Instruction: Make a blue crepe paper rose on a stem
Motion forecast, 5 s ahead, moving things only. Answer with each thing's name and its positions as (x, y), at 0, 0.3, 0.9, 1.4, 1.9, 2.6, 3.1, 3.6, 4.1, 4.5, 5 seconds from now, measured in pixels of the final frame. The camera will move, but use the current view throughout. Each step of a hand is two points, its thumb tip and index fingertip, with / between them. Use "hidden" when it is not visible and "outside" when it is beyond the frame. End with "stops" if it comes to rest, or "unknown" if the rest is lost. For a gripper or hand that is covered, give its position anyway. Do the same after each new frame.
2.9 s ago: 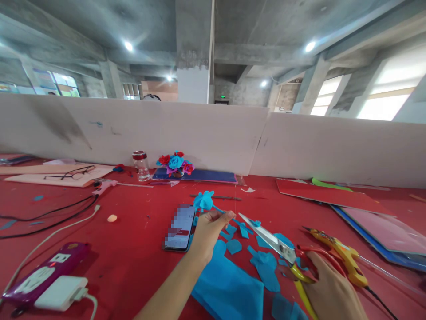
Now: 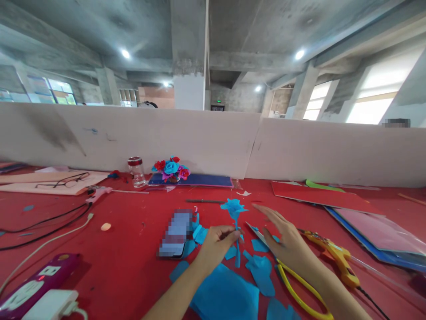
blue crepe paper rose on a stem: (234, 214) (239, 215) (248, 242) (247, 246) (246, 247) (232, 230) (247, 228) (240, 237) (238, 236) (237, 236) (235, 234)
left hand: (240, 229)/(244, 242) (243, 233)/(244, 248) (234, 237)/(241, 247) (237, 238)/(245, 247) (236, 236)/(243, 235) (228, 234)/(230, 246) (243, 242)/(249, 248) (230, 230)/(237, 237) (227, 231)/(236, 227) (226, 232)/(235, 226) (221, 231)/(231, 228)
right hand: (265, 225)/(254, 206) (252, 227)/(241, 204) (245, 243)/(246, 246) (265, 236)/(258, 229) (257, 243)/(252, 243) (246, 237)/(242, 230) (246, 238)/(244, 236) (259, 234)/(253, 241) (245, 244)/(242, 244) (242, 245)/(242, 250) (247, 239)/(247, 250)

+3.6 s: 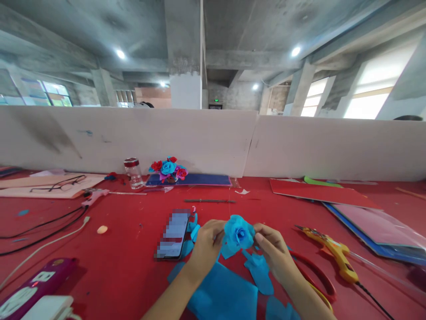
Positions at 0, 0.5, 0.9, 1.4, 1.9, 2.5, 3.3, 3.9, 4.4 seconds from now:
blue crepe paper rose on a stem: (238, 236) (235, 235) (235, 235) (233, 233) (233, 233) (231, 234) (222, 211) (237, 230) (230, 239)
left hand: (228, 230)/(234, 236) (224, 230)/(234, 226) (223, 231)/(233, 225) (218, 230)/(229, 227) (224, 232)/(226, 244) (224, 232)/(225, 242) (232, 228)/(236, 228) (234, 236)/(236, 248) (229, 235)/(234, 231)
right hand: (256, 233)/(251, 240) (242, 243)/(239, 243) (239, 244)/(239, 249) (244, 238)/(245, 249) (243, 240)/(246, 249) (242, 243)/(242, 249) (253, 227)/(254, 241) (254, 237)/(249, 241) (245, 235)/(243, 242)

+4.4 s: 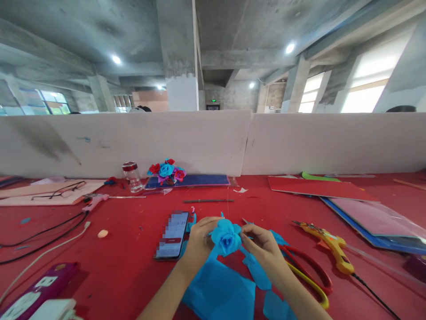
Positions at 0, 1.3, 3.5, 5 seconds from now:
blue crepe paper rose on a stem: (226, 237) (220, 223) stops
left hand: (226, 233)/(231, 229) (212, 225)/(218, 225) (212, 224)/(216, 228) (214, 225)/(218, 228)
right hand: (241, 233)/(239, 239) (229, 252)/(225, 249) unknown

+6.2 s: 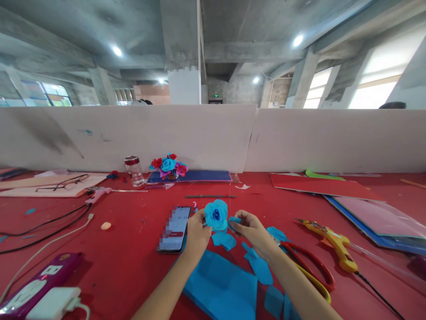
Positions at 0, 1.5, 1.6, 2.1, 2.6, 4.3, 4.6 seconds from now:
blue crepe paper rose on a stem: (216, 215) (221, 218) (221, 218) (220, 219) (211, 204) (225, 209) (227, 210)
yellow hot glue gun: (334, 240) (334, 240) (334, 240) (334, 240) (334, 240) hidden (316, 222)
blue crepe paper petal: (234, 220) (234, 215) (235, 215) (234, 218) (230, 227) (237, 250) (237, 250)
left hand: (211, 221)/(216, 220) (214, 220)/(217, 221) (215, 220)/(217, 220) (215, 220)/(217, 223) (222, 216)/(223, 217) (226, 217)/(228, 223) (229, 220)/(230, 227)
right hand: (230, 220)/(234, 223) (233, 216)/(231, 222) (234, 215)/(231, 221) (236, 215)/(234, 224) (235, 229)/(234, 231) unknown

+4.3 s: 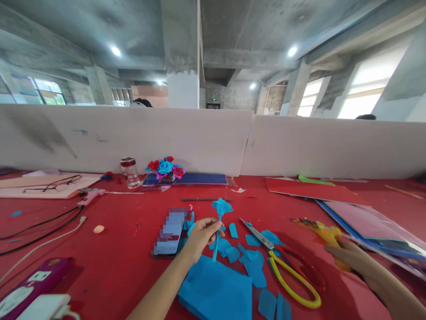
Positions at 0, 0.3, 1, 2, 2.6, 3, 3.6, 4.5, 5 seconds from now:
yellow hot glue gun: hidden (307, 226) (276, 235) (266, 233) (270, 236) (270, 234) (268, 235) (297, 237) (311, 238)
left hand: (222, 221)/(224, 227) (225, 223)/(225, 231) (230, 228)/(229, 237) (230, 229)/(229, 235) (227, 226)/(230, 233) (228, 227)/(230, 234) (228, 227)/(231, 235) (225, 222)/(227, 231) (224, 222)/(226, 229)

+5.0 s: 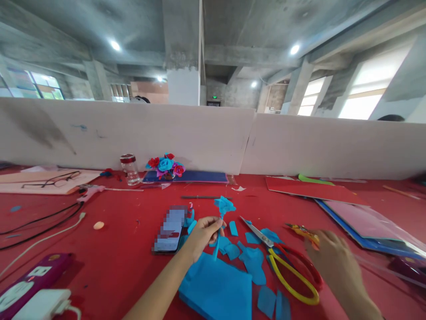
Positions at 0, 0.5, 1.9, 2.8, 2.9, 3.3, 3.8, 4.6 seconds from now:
blue crepe paper rose on a stem: (224, 210) (221, 208) (223, 209) (224, 214) (225, 215) (229, 219) (231, 221) (230, 218)
yellow hot glue gun: (311, 237) (322, 245) stops
blue crepe paper petal: (233, 251) (230, 251) (241, 225) (235, 228) stops
left hand: (225, 220)/(227, 228) (222, 217)/(225, 224) (224, 220)/(226, 226) (226, 224)/(225, 233) (226, 225)/(226, 234) (230, 231)/(228, 241) (232, 235)/(230, 243) (231, 228)/(229, 238)
right hand: (296, 239)/(291, 239) (240, 255)/(227, 252) (242, 228)/(235, 225) (240, 224)/(238, 218) (240, 223)/(239, 221) (238, 222)/(237, 223) (239, 221)/(242, 224) (243, 226)/(239, 223)

